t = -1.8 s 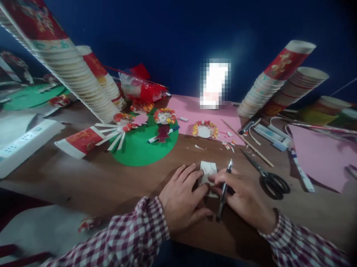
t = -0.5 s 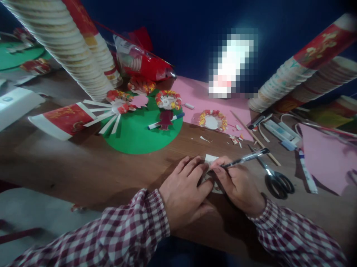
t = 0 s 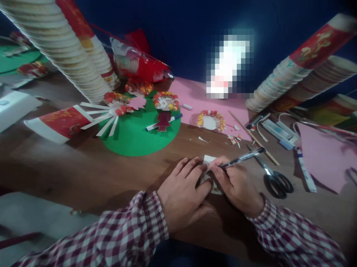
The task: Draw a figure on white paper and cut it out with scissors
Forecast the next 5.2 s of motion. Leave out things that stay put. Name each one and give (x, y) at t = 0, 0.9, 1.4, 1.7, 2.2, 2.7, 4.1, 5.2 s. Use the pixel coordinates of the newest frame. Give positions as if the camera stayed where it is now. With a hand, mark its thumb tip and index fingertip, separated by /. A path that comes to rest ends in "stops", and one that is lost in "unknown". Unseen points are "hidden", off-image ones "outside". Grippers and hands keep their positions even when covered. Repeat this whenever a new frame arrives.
black and clear pen: (237, 161) (237, 159) (238, 158) (237, 158) (243, 158) (236, 159) (237, 158) (238, 157)
right hand: (214, 167)/(210, 170) (215, 166)/(210, 170) (216, 164)/(212, 168) (215, 164)/(211, 169) (221, 161)/(217, 165) (216, 164)/(212, 169) (217, 162)/(212, 165) (218, 162)/(212, 164)

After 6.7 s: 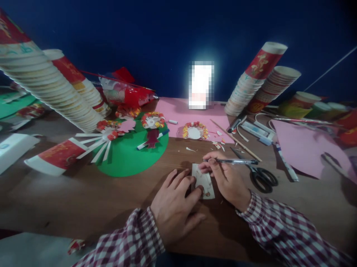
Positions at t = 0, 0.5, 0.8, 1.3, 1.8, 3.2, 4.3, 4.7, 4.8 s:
black and clear pen: (230, 162) (232, 161) (232, 160) (233, 159) (239, 161) (220, 162) stops
right hand: (210, 159)/(204, 160) (213, 157)/(206, 158) (214, 156)/(207, 158) (215, 156)/(208, 157) (216, 157)/(211, 155) (201, 171)/(200, 171) stops

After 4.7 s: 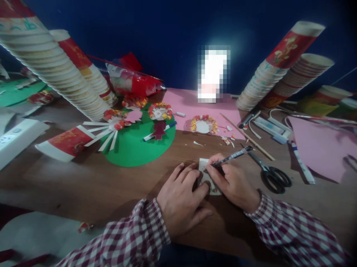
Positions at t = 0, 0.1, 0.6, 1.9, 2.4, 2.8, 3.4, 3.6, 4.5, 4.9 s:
black and clear pen: (228, 159) (229, 159) (226, 155) (228, 155) (229, 157) (228, 157) (225, 158) (227, 158) (246, 152) (243, 189)
right hand: (210, 167)/(208, 168) (210, 167)/(207, 167) (206, 168)/(206, 167) (209, 167)/(207, 167) (209, 166)/(207, 167) (209, 166)/(207, 169) (209, 167)/(207, 169) (209, 166)/(207, 169) (221, 158)/(216, 160) (221, 176)/(218, 172)

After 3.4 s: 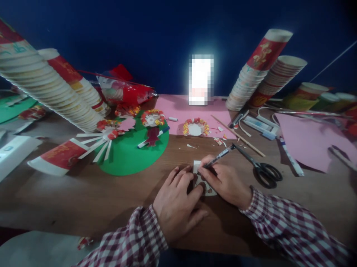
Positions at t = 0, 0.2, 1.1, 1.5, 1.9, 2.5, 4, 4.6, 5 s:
black and clear pen: (216, 159) (218, 158) (234, 151) (235, 187) (227, 193) (228, 192) (229, 192) (253, 188) (225, 152)
left hand: (208, 214)/(204, 189) (207, 213)/(204, 189) (208, 214)/(205, 187) (206, 214)/(206, 189) (209, 218)/(206, 189) (191, 209)/(198, 200) (252, 239)/(216, 184) (251, 231)/(214, 183) (253, 234)/(212, 183)
right hand: (202, 169)/(201, 171) (202, 168)/(200, 171) (212, 159)/(207, 161) (214, 176)/(210, 173) (212, 182)/(206, 177) (212, 182)/(208, 177) (214, 180)/(206, 172) (226, 171)/(213, 164) (204, 161)/(206, 164)

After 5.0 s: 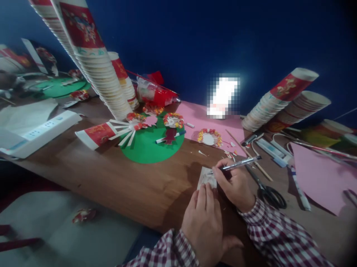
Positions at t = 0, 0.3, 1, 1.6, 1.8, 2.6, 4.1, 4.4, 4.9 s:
black and clear pen: (235, 165) (230, 175) (229, 174) (230, 172) (232, 170) (233, 167) stops
left hand: (247, 247)/(215, 191) (247, 245)/(215, 192) (243, 236)/(215, 192) (244, 238)/(216, 192) (245, 238)/(216, 191) (244, 236)/(215, 191) stops
right hand: (214, 168)/(214, 171) (209, 177)/(212, 180) (208, 176)/(212, 179) (209, 175)/(212, 178) (212, 171)/(215, 176) (213, 165)/(215, 168) stops

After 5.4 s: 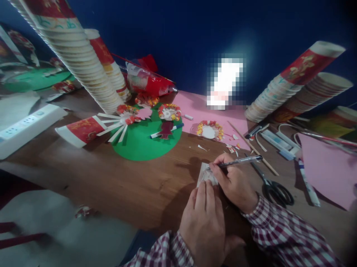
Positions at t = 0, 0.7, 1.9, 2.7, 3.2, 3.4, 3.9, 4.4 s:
left hand: (246, 236)/(216, 188) (250, 238)/(216, 188) stops

